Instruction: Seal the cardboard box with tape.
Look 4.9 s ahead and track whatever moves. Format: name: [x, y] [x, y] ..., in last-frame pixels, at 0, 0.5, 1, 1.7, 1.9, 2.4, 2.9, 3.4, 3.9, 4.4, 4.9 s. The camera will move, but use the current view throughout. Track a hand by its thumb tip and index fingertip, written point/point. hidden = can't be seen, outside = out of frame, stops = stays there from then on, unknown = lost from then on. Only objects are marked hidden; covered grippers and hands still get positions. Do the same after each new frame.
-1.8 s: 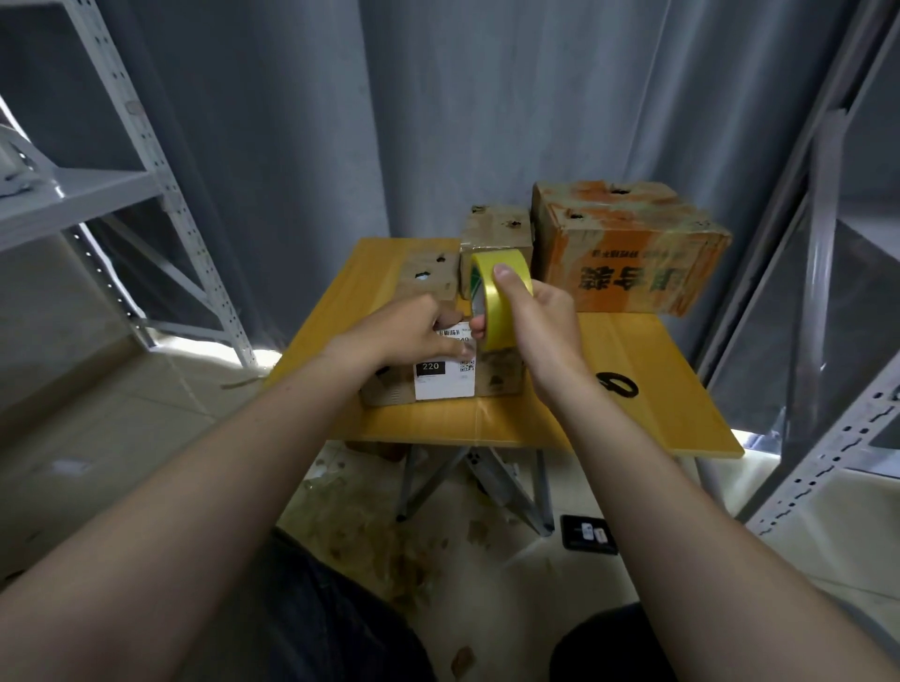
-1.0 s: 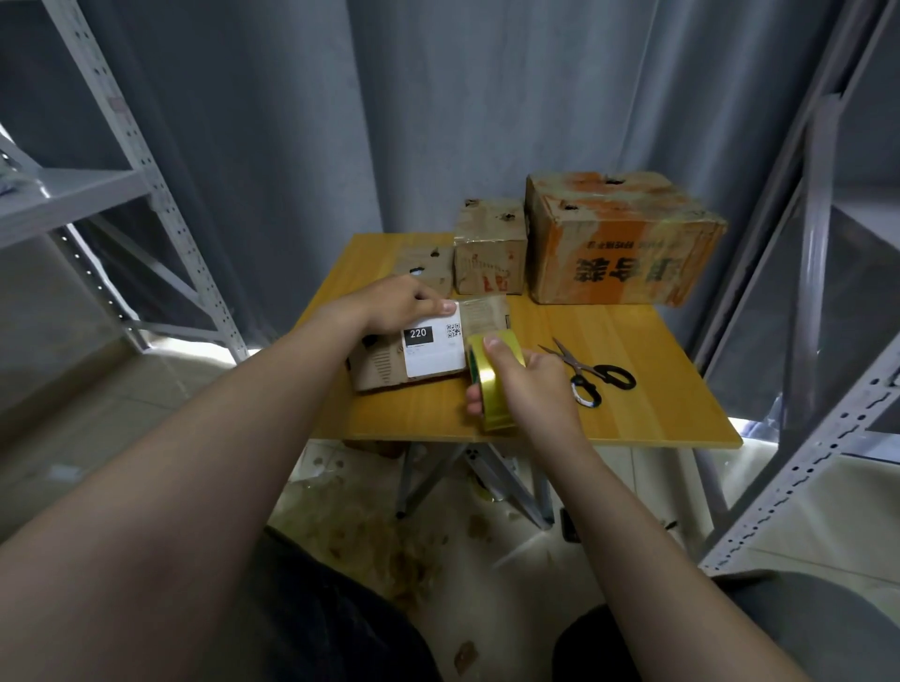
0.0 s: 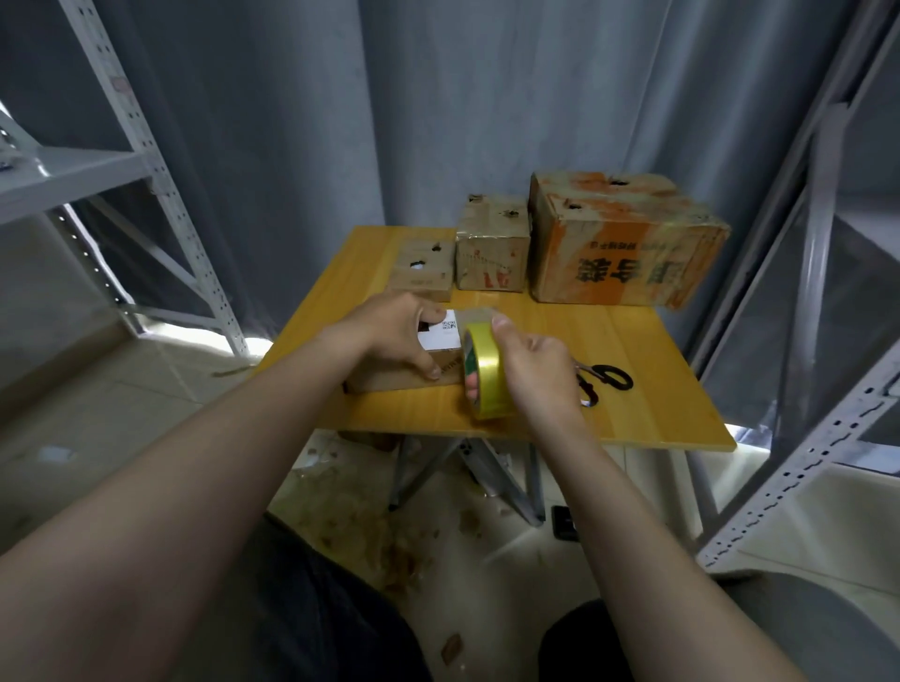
long cardboard box with white shipping label: [426, 350] [426, 381] stops
yellowish packing tape roll: [487, 370] [485, 452] [479, 506] [459, 498] [472, 495] [474, 508] [462, 509] stops
black-handled scissors: [591, 374] [591, 374] [591, 374] [591, 374] [591, 374] [581, 372] [562, 365] [577, 453] [531, 449] [533, 453] [519, 451]
left hand: [441, 375]/[443, 314] [434, 405]/[444, 332] [432, 410]/[445, 337] [463, 437]/[457, 442] [475, 441]/[477, 436] [487, 446]/[489, 452] [480, 440]/[479, 446] [478, 439]/[478, 448] [479, 440]/[476, 456] [474, 441]/[466, 453] [479, 441]/[477, 454]
right hand: [497, 315]/[477, 355] [482, 400]/[474, 433] [470, 445]/[474, 488] [467, 440]/[465, 463] [488, 430]/[492, 485] [588, 385]/[610, 384] [556, 373]/[578, 386] [593, 489]/[585, 465] [542, 474]/[548, 464] [547, 487]/[559, 474] [522, 471]/[546, 462]

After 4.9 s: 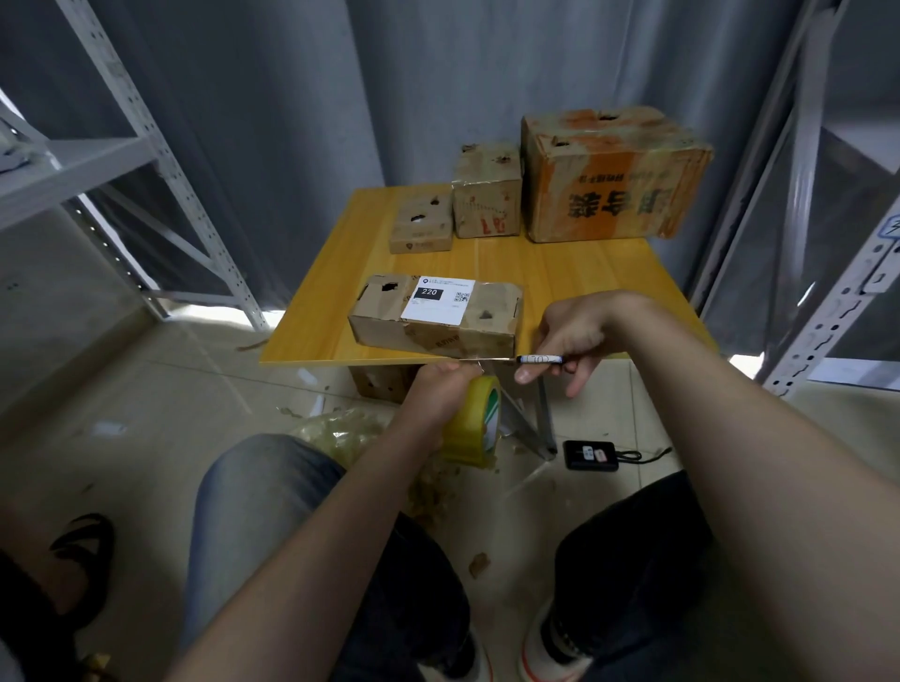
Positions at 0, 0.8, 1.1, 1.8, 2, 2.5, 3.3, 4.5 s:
long cardboard box with white shipping label: [437, 315] [437, 315] [437, 315] [437, 315] [437, 315] [437, 315] [440, 293] [475, 228]
yellowish packing tape roll: [471, 420] [476, 425] [476, 404] [461, 303] [467, 299] [506, 291] [601, 250] [609, 236]
black-handled scissors: [516, 360] [516, 354] [543, 246] [557, 328] stops
left hand: [482, 361]/[482, 372] [488, 368]/[483, 376] [486, 350]/[492, 353] [459, 259]/[468, 249] [460, 250]/[460, 237] [478, 241]/[482, 243] [469, 324]/[485, 262] [513, 221]/[462, 167]
right hand: [521, 381]/[543, 374] [518, 378]/[534, 374] [515, 249]/[544, 263] [478, 239]/[478, 240] [475, 250]/[480, 250] [494, 247]/[498, 238] [585, 268]/[579, 238] [556, 142]/[542, 163]

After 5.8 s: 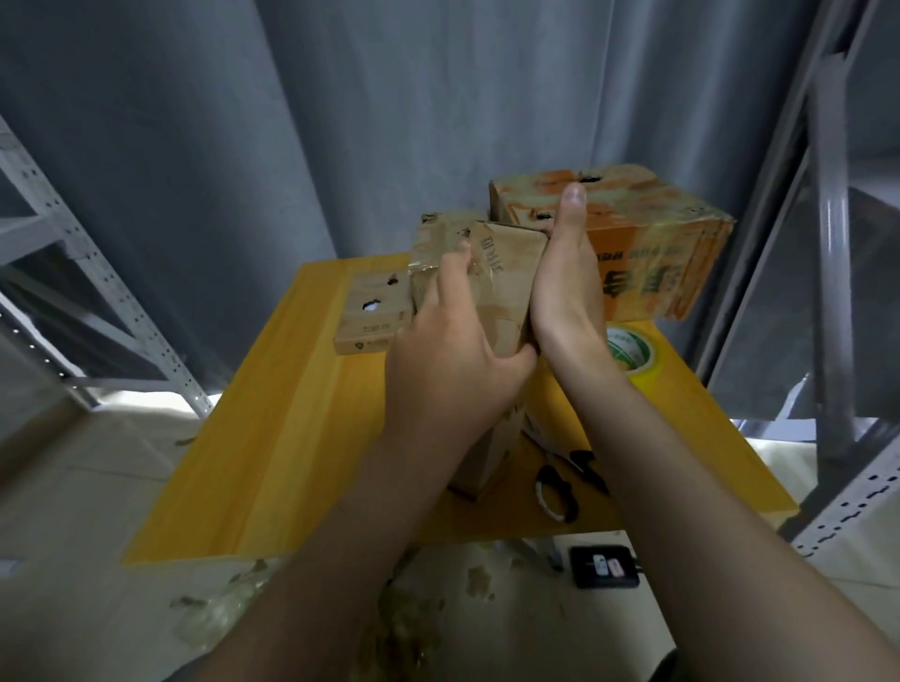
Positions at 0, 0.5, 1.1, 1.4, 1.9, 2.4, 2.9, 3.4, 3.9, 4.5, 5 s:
long cardboard box with white shipping label: [485, 352] [490, 357] [484, 338] [491, 346] [501, 358] [485, 347] [496, 360] [495, 360] [497, 354] [426, 372] [416, 400]
left hand: [534, 339]/[465, 242] [530, 349]/[458, 255] [476, 298]/[432, 227] [537, 346]/[461, 243] [543, 341]/[471, 241] [477, 316]/[452, 263] [530, 345]/[450, 239] [512, 361]/[457, 251] [487, 357]/[443, 254] [435, 417]/[417, 321] [414, 426]/[413, 350]
right hand: [586, 185]/[528, 206] [607, 206]/[570, 226] [579, 200]/[515, 240] [572, 178]/[527, 219] [602, 193]/[563, 223] [570, 190]/[534, 223] [520, 176]/[492, 229] [587, 189]/[552, 233] [608, 210]/[567, 238] [490, 304]/[495, 327] [595, 376]/[578, 335]

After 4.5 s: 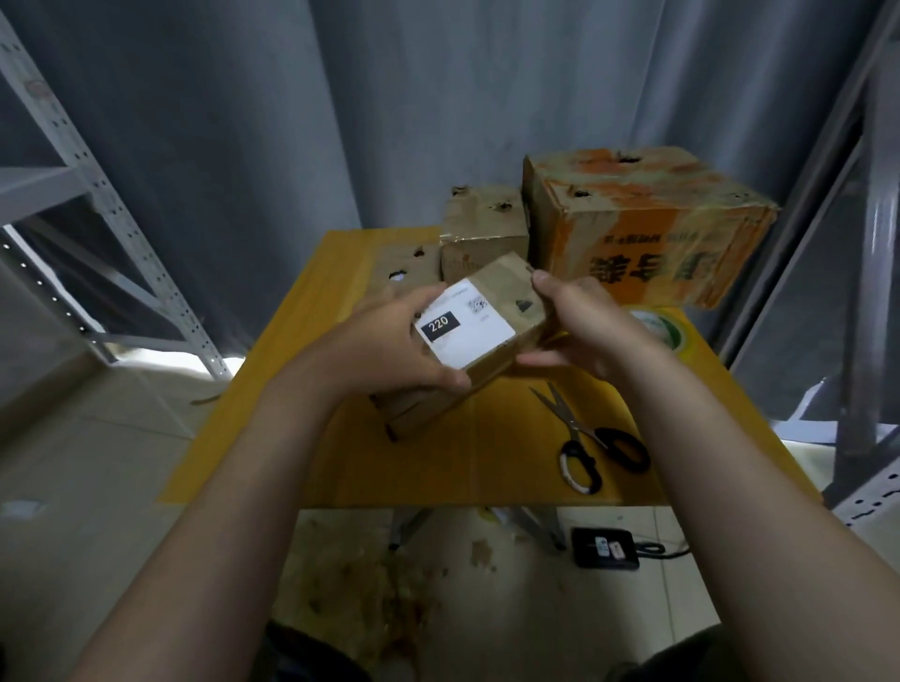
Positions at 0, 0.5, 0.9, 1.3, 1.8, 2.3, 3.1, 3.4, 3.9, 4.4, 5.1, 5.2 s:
long cardboard box with white shipping label: [457, 342] [446, 369] [447, 366] [447, 366] [447, 366] [447, 366] [460, 359] [459, 365] [461, 398] [461, 399] [446, 393] [446, 393]
yellowish packing tape roll: [650, 337] [648, 341] [562, 276] [373, 398] [351, 508] [359, 559] [363, 481] [356, 498] [337, 610] [369, 629] [424, 625] [427, 630]
left hand: [466, 385]/[451, 290] [444, 393]/[442, 320] [493, 333]/[490, 279] [434, 365]/[432, 339] [403, 400]/[423, 413] [397, 428]/[406, 444] [400, 391]/[408, 411] [398, 400]/[410, 420] [388, 473]/[394, 487] [399, 499]/[406, 505] [424, 481]/[429, 482] [426, 481]/[427, 478]
right hand: [525, 278]/[526, 302] [623, 358]/[609, 316] [545, 272]/[566, 196] [432, 297]/[437, 293] [399, 324]/[410, 322] [367, 305]/[378, 301] [362, 315]/[371, 291] [346, 340]/[378, 359] [333, 369]/[378, 391] [335, 367]/[378, 385] [598, 415]/[620, 418] [620, 459]/[647, 454]

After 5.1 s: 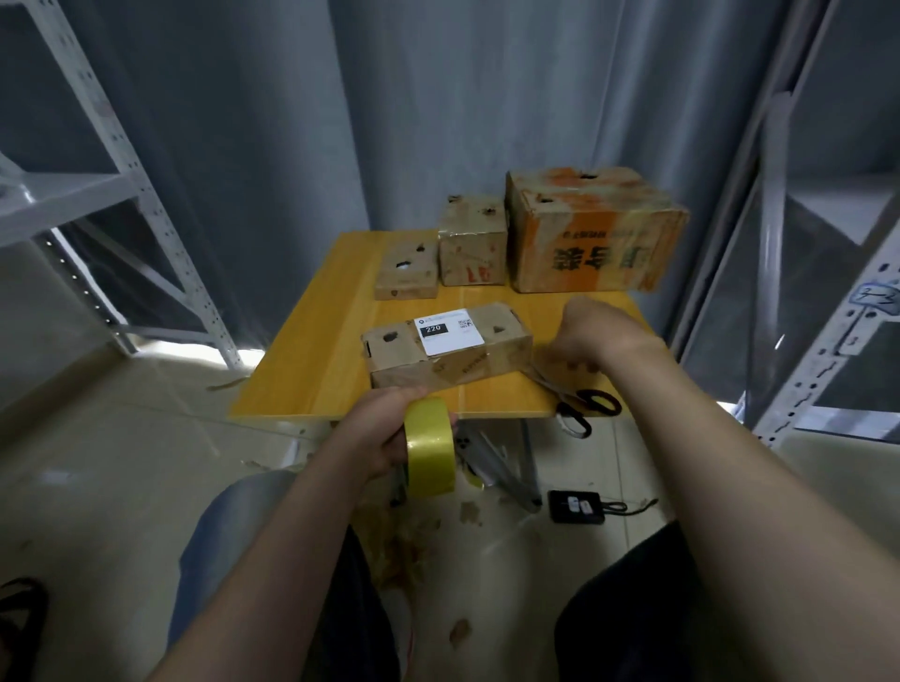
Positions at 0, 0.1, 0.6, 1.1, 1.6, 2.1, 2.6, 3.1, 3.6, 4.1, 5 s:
yellowish packing tape roll: [429, 446] [430, 447] [431, 449] [422, 451] [390, 458] [415, 463] [423, 462] [425, 462] [428, 465] [432, 465] [447, 473]
black-handled scissors: [568, 399] [568, 399] [581, 385] [584, 376] [469, 382] [470, 381] [448, 379] [449, 382] [450, 388] [446, 385] [469, 357]
left hand: [427, 391]/[430, 398] [428, 390]/[429, 394] [428, 391]/[427, 393] [427, 394]/[427, 406] [393, 402]/[402, 419] [408, 406]/[418, 416] [414, 405]/[427, 416] [414, 404]/[427, 415] [414, 405]/[421, 413] [417, 409]/[421, 415] [459, 413]/[465, 430]
right hand: [551, 353]/[566, 354] [565, 382]/[583, 378] [584, 386]/[603, 380] [588, 389]/[615, 386] [491, 397]/[496, 395] [498, 397]/[508, 399] [468, 395]/[477, 393] [469, 396]/[474, 389] [472, 403]/[479, 401] [462, 405]/[470, 396] [481, 379]/[484, 365]

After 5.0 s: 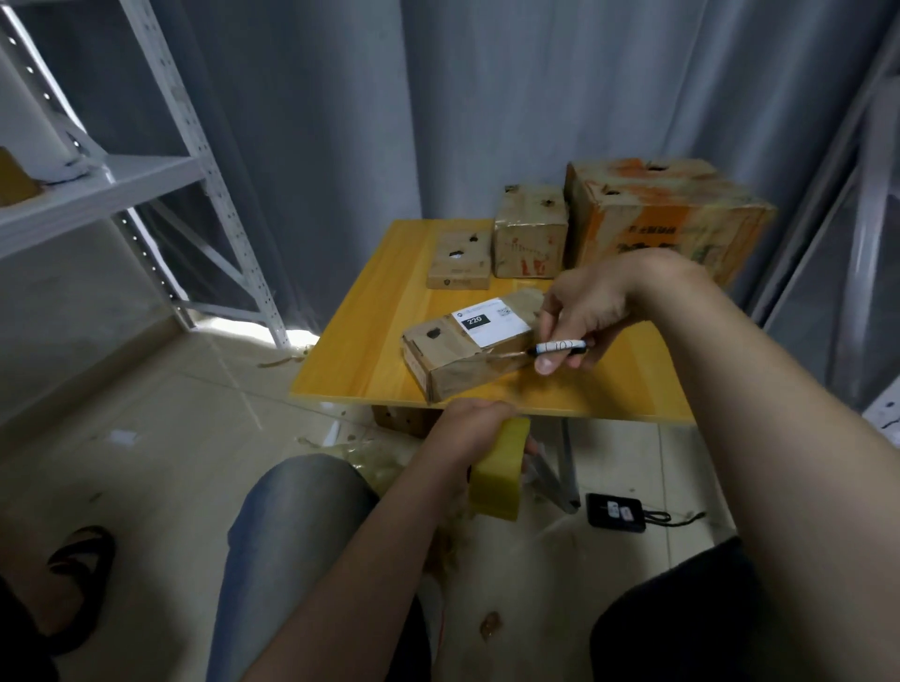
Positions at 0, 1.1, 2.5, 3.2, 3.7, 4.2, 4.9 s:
yellowish packing tape roll: [499, 465] [436, 315] [405, 324] [413, 397] [416, 390] [419, 395] [462, 434]
black-handled scissors: [532, 350] [643, 345] stops
left hand: [514, 407]/[519, 424] [447, 257]/[450, 257] [411, 281]/[400, 271] [425, 328]/[415, 351] [428, 325]/[413, 343] [427, 332]/[421, 350] [459, 376]/[455, 395]
right hand: [544, 374]/[545, 359] [454, 319]/[448, 309] [408, 262]/[412, 262] [428, 247]/[433, 254] [435, 287]/[447, 289] [411, 285]/[444, 311] [444, 282]/[465, 306]

